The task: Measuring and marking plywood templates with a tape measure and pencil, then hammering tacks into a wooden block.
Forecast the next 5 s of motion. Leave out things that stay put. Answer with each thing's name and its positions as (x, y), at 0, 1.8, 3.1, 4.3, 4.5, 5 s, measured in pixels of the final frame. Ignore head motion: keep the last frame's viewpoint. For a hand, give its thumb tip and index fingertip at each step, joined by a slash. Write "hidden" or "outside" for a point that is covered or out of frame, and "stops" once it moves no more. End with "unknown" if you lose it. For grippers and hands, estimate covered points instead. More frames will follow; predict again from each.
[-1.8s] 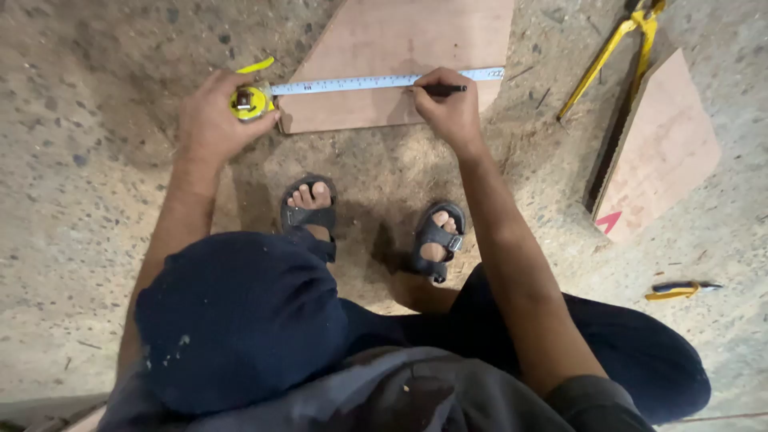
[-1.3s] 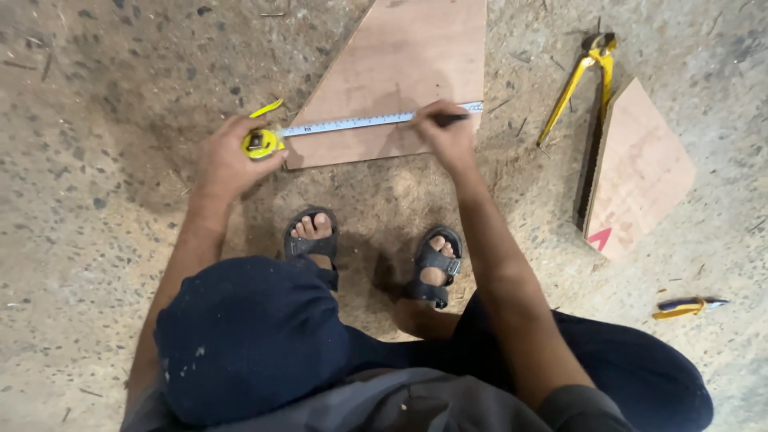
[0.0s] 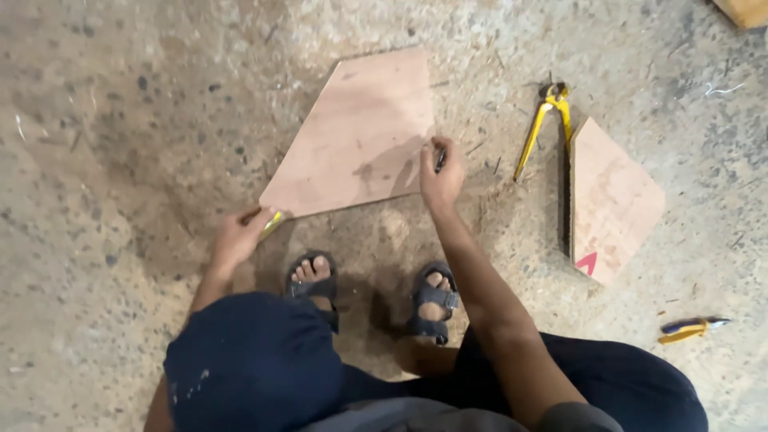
yellow tape measure: (271, 221) (410, 72) (146, 127) (176, 108) stops
black pencil: (439, 156) hidden (304, 162) (335, 212) stops
plain angled plywood template: (360, 134) (301, 113) stops
long yellowish wooden plank: (742, 12) hidden (256, 141) (281, 127) stops
left hand: (271, 212)/(262, 211) (407, 118)/(388, 88) (175, 140)/(148, 125) (235, 55)/(227, 63) (231, 59)/(224, 71) (221, 70)/(216, 79)

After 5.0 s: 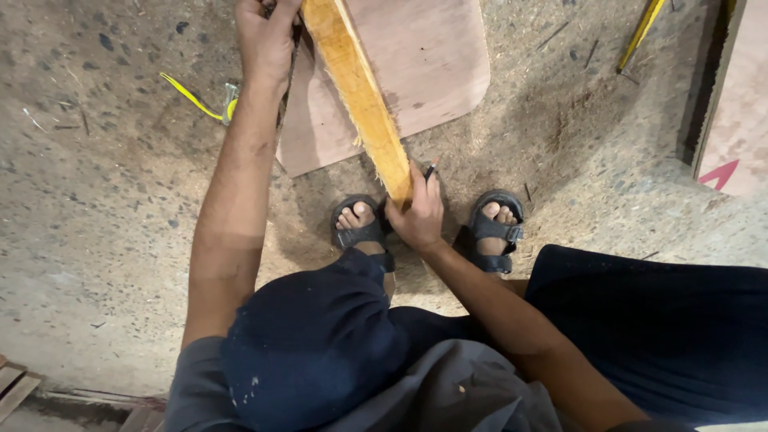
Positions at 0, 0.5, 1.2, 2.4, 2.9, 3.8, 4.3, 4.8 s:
black pencil: (428, 173) (420, 176) (428, 172) hidden (427, 61) (508, 80) (470, 135) outside
plain angled plywood template: (398, 65) (398, 65) (398, 65) (398, 65) (398, 65) (398, 65) (381, 41) outside
long yellowish wooden plank: (364, 102) (354, 106) (369, 103) (362, 102) (402, 84) (485, 48) outside outside
left hand: outside/(293, 6) (284, 2)/(280, 4) outside/(294, 4) (361, 77)/(326, 7) unknown

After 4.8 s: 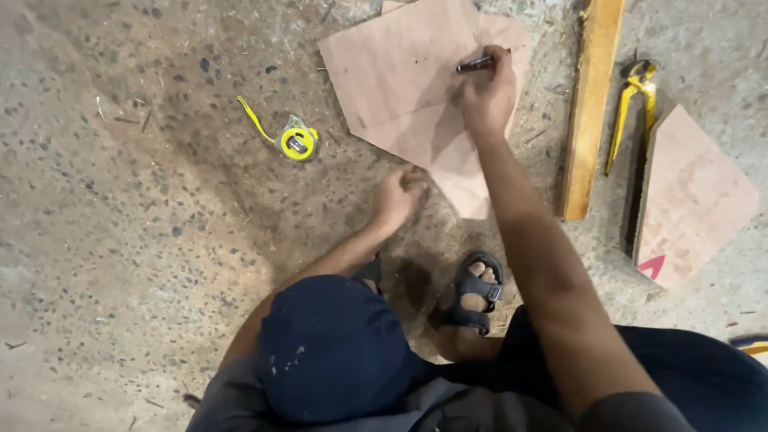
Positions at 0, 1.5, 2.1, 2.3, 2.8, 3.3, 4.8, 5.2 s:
yellow tape measure: (298, 142) (360, 119) (306, 115) (303, 117) (311, 117) (312, 116) (310, 81) (280, 170)
black pencil: (479, 62) (488, 95) (539, 34) (529, 27) (509, 68) (506, 69) (497, 64) (500, 73)
plain angled plywood template: (406, 82) (409, 64) stops
left hand: (420, 184)/(411, 166) (362, 157)/(355, 123) (316, 145)/(302, 114) (313, 146)/(299, 114) (321, 145)/(305, 111) (321, 147)/(305, 112) (324, 120)/(308, 76) (308, 153)/(285, 116)
right hand: (471, 79)/(490, 50) (459, 99)/(475, 93) (504, 35)/(519, 23) (544, 22)/(526, 3) (483, 60)/(485, 61) (480, 62)/(480, 60) (468, 66)/(466, 68) (475, 68)/(475, 68)

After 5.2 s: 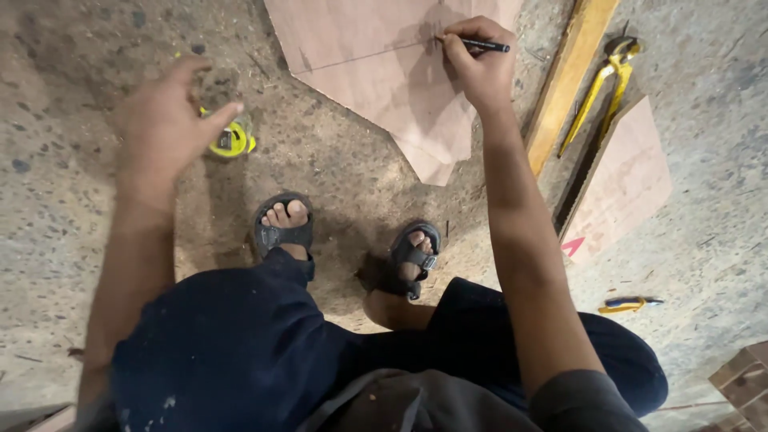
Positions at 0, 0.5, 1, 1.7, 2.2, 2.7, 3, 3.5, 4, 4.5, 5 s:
black pencil: (478, 44) (494, 49) (459, 126) (389, 146) (434, 96) (435, 90) (451, 125) (444, 125) (419, 126) (502, 147) (487, 79)
plain angled plywood template: (372, 42) (366, 53) (379, 67) (379, 53) (384, 65) (375, 66) (372, 64) (367, 68) (557, 111) (460, 79) (362, 45)
angled plywood template with black lettering: (433, 170) (433, 170) (433, 170) (433, 170) hidden hidden hidden (377, 201) (411, 12) (449, 44) (406, 61)
left hand: (248, 121)/(217, 71) (293, 83)/(277, 62) (284, 57)/(281, 42) (295, 46)/(293, 36) (301, 56)/(298, 36) (292, 65)/(287, 45) (288, 59)/(284, 41) (295, 69)/(283, 48) (251, 90)/(239, 76) outside (344, 132)/(333, 122)
right hand: (450, 34)/(450, 34) (456, 36)/(455, 37) (451, 112)/(462, 96) (359, 156)/(397, 113) (416, 70)/(414, 55) (419, 73)/(418, 63) (450, 103)/(462, 88) (424, 114)/(443, 112) (414, 91)/(413, 89) (486, 132)/(501, 127) (467, 72)/(481, 61)

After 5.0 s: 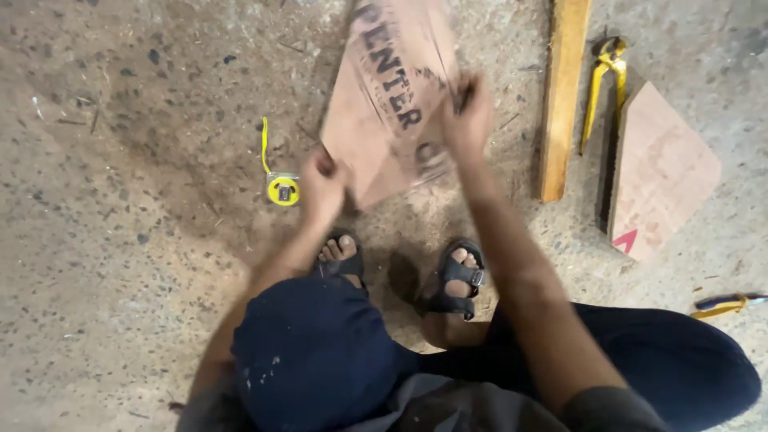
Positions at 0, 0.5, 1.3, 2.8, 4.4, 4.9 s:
yellow tape measure: (283, 190) (283, 190) (328, 198) (270, 99) (295, 153) (295, 153)
black pencil: (463, 96) (444, 138) (355, 169) (412, 94) (449, 157) (398, 164)
plain angled plywood template: (339, 91) (264, 83) (264, 83) (264, 83) hidden hidden
angled plywood template with black lettering: (390, 96) (378, 106) (313, 105) stops
long yellowish wooden plank: (565, 66) (565, 66) (565, 66) (565, 66) (450, 133) (323, 119)
left hand: (350, 163)/(340, 157) (335, 203)/(317, 174) (337, 217)/(315, 191) (277, 140)/(245, 109) unknown
right hand: (445, 94)/(455, 83) (424, 115)/(417, 106) (334, 183)/(333, 164) (388, 90)/(390, 91) (426, 157)/(450, 144) (338, 199)/(360, 173)

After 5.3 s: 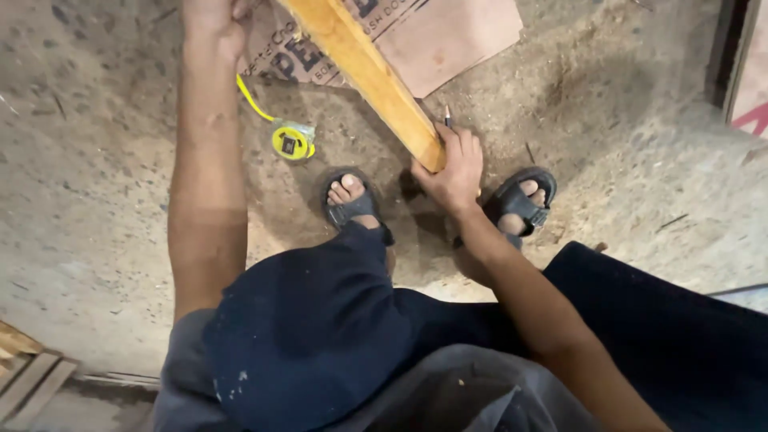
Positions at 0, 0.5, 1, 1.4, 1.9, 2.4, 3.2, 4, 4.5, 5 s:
black pencil: (449, 118) (442, 118) (446, 127) (440, 128) (448, 129) (454, 128) hidden (426, 152) (710, 37) (552, 81)
plain angled plywood template: (327, 9) (327, 9) (327, 9) (327, 9) (327, 9) (327, 9) (327, 9) (327, 9) (327, 9) (460, 96)
angled plywood template with black lettering: (396, 26) (396, 26) (396, 26) (396, 26) (396, 26) (396, 26) (396, 26) (396, 26) (396, 26) outside
long yellowish wooden plank: (354, 58) (341, 64) (339, 63) (334, 67) (348, 66) (364, 63) hidden (380, 47) outside outside
right hand: (419, 155)/(441, 123) (417, 158)/(435, 124) (418, 163)/(438, 135) (413, 164)/(433, 135) (420, 165)/(441, 135) (422, 164)/(444, 136) unknown

